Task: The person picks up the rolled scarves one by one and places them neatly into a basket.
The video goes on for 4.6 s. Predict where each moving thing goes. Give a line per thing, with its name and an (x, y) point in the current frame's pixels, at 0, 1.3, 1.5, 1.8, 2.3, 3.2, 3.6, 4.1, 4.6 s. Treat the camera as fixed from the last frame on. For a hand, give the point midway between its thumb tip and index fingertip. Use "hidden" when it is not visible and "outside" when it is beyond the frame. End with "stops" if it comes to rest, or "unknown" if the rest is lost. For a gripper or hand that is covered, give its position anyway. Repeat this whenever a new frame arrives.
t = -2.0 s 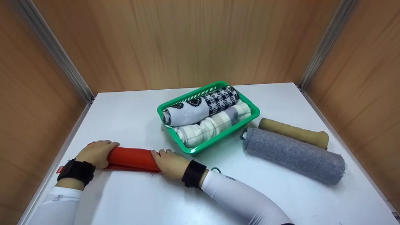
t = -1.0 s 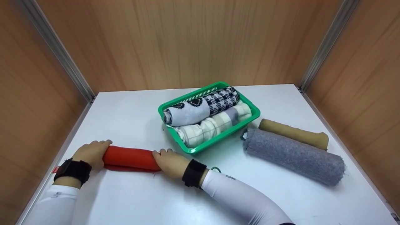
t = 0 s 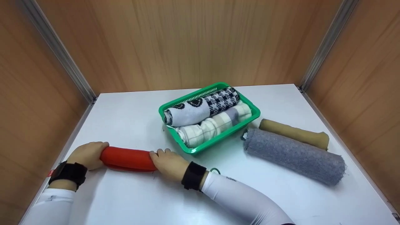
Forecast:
red rolled scarf: (127, 159) (122, 151) (122, 149) (124, 146) (128, 141) (140, 131) (147, 126) (155, 120) (163, 114)
left hand: (102, 157) (99, 148) (98, 146) (98, 144) (102, 138) (112, 131) (116, 127) (124, 122) (129, 118)
right hand: (151, 162) (148, 157) (147, 155) (148, 151) (153, 145) (167, 131) (175, 125) (187, 117) (195, 108)

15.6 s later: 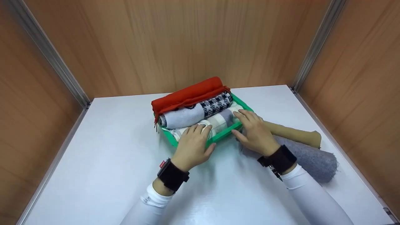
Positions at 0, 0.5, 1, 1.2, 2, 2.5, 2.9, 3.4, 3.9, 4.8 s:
gray rolled scarf: (294, 155) (294, 155) (294, 155) (294, 155) (294, 155) (294, 155) (294, 155) (283, 152) (284, 153) (279, 156)
left hand: (210, 135) (216, 140) (222, 143) (225, 145) (234, 149) (239, 152) (243, 153) (246, 154) (250, 154) (255, 155)
right hand: (230, 122) (234, 128) (243, 134) (249, 137) (263, 142) (276, 147) (282, 150) (290, 155) (293, 157) (287, 159)

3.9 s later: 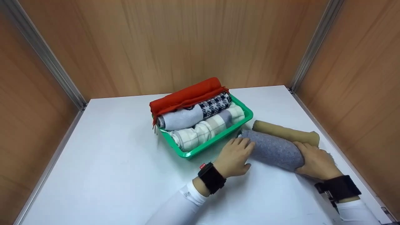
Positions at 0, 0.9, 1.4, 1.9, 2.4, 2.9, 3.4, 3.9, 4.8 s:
gray rolled scarf: (284, 154) (280, 158) (276, 159) (275, 160) (275, 159) (274, 158) (273, 154) (271, 147) (255, 135)
left hand: (250, 155) (255, 156) (250, 156) (248, 154) (246, 154) (246, 155) (245, 154) (243, 150) (229, 137)
right hand: (292, 157) (286, 160) (282, 161) (284, 161) (286, 158) (288, 155) (285, 149) (282, 141) (266, 130)

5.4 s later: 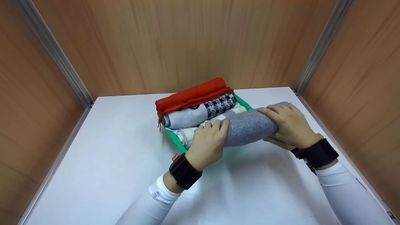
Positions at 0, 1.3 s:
gray rolled scarf: (247, 127) (226, 119)
left hand: (222, 131) (203, 127)
right hand: (257, 124) (239, 110)

